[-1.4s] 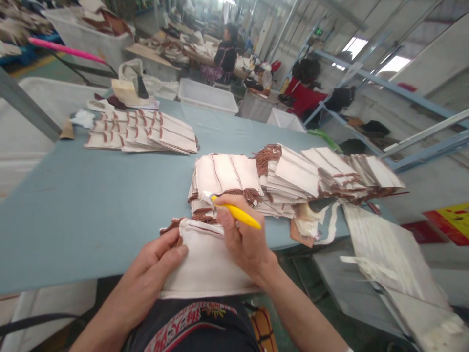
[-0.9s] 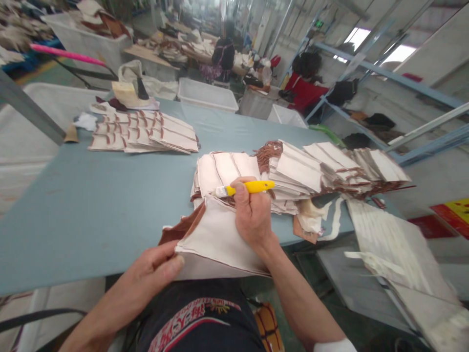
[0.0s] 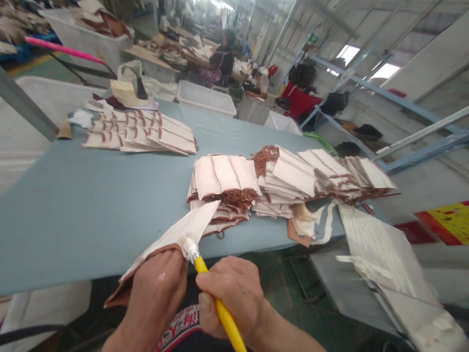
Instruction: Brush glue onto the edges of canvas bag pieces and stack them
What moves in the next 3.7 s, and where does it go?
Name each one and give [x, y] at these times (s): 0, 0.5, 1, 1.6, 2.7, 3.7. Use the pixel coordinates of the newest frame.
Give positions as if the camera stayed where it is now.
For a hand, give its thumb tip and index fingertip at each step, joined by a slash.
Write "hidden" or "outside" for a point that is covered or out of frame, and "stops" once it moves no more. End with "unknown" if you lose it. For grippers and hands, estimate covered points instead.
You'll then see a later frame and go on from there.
yellow-handled glue brush: [211, 290] [228, 321] [215, 305] [213, 323] [212, 215] [212, 199]
cream canvas bag piece with brown trim: [167, 249] [174, 248] [169, 246] [175, 244] [218, 267] [213, 252]
left hand: [177, 260]/[182, 277] [169, 270]/[174, 292] [169, 265]/[180, 276] [172, 268]/[181, 279] [202, 253]/[191, 261] [201, 244]/[192, 245]
right hand: [205, 288]/[193, 289] [219, 320]/[210, 339] [203, 288]/[194, 300] [207, 312]/[198, 331] [192, 222]/[205, 232] [200, 195]/[196, 205]

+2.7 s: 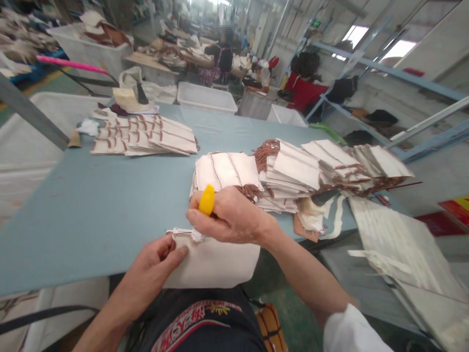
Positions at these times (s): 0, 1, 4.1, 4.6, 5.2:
yellow-handled glue brush: [204, 211] [203, 195] hidden [271, 177] [327, 221]
cream canvas bag piece with brown trim: [211, 261] [206, 250] [181, 129] stops
left hand: [198, 249]/[190, 256] [197, 240]/[191, 241] [177, 134]/[177, 130] [174, 137]/[172, 133] [252, 184]/[246, 181]
right hand: [183, 218]/[197, 228] [189, 192]/[188, 202] unknown

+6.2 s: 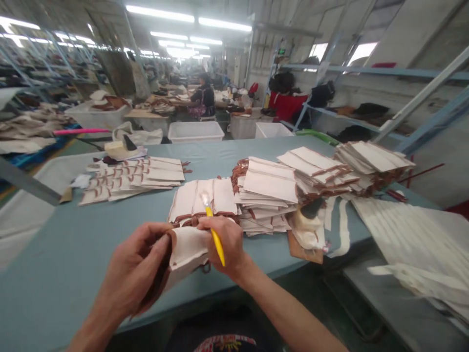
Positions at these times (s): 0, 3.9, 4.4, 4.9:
yellow-handled glue brush: [213, 228] [330, 245] [322, 258] [339, 257]
cream canvas bag piece with brown trim: [182, 256] hidden hidden [219, 265]
right hand: [209, 236]/[199, 221] [321, 242]/[323, 241] [320, 260]/[313, 253] [331, 249]/[326, 250]

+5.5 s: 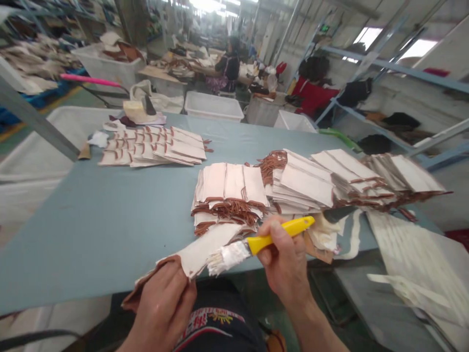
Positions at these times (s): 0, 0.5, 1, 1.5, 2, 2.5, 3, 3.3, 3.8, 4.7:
yellow-handled glue brush: [262, 242] [221, 247] [221, 252] [233, 264] [254, 252] [253, 253] [242, 266] [226, 259] [243, 253] [234, 230]
cream canvas bag piece with brown trim: [192, 257] [180, 248] [190, 246] [194, 249] [196, 248] [196, 244] [197, 243] [196, 241] [195, 241] [210, 258]
left hand: [188, 277]/[198, 283] [164, 283]/[187, 281] [172, 284]/[190, 291] [176, 284]/[187, 304] [183, 280]/[197, 285] [190, 275]/[197, 291] [187, 278]/[195, 295] [187, 276]/[194, 292] [187, 270]/[197, 280] [191, 259]/[196, 234]
right hand: [272, 221]/[260, 240] [230, 227]/[221, 245] [231, 228]/[226, 249] [238, 233]/[234, 255] [255, 227]/[250, 248] [250, 232]/[250, 252] [248, 240]/[244, 262] [235, 231]/[234, 251] [245, 229]/[244, 247] [240, 218]/[227, 227]

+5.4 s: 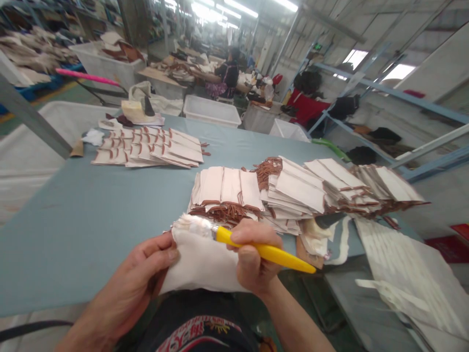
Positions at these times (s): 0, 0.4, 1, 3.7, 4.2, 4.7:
yellow-handled glue brush: [240, 242] [243, 254] [244, 241] [263, 273] [261, 292] hidden
cream canvas bag piece with brown trim: [204, 262] [201, 262] [200, 254] [213, 272] [216, 282] [205, 253]
left hand: [186, 260]/[192, 239] [185, 266]/[195, 232] [189, 257]/[191, 236] [183, 242]/[200, 236] [200, 250]/[211, 250] [204, 254]/[201, 249]
right hand: [234, 245]/[223, 240] [232, 256]/[224, 249] [235, 244]/[227, 238] [278, 324]/[250, 275] outside/[256, 319] unknown

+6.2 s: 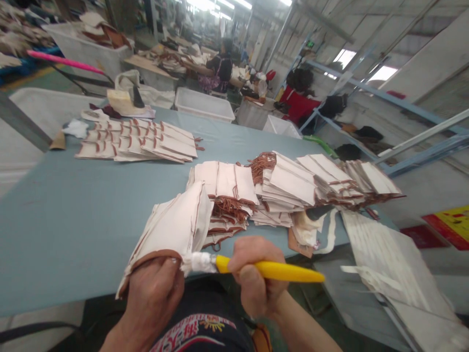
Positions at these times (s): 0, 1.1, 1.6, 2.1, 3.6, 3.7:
yellow-handled glue brush: hidden [231, 234] [231, 223] [216, 230] hidden hidden
cream canvas bag piece with brown trim: [172, 233] [184, 236] [196, 254] [192, 265] [108, 306] [89, 297]
left hand: [171, 264]/[179, 284] [177, 249]/[172, 276] [191, 244]/[185, 247] [186, 259]/[189, 244] [100, 290]/[124, 265] [81, 288]/[86, 282]

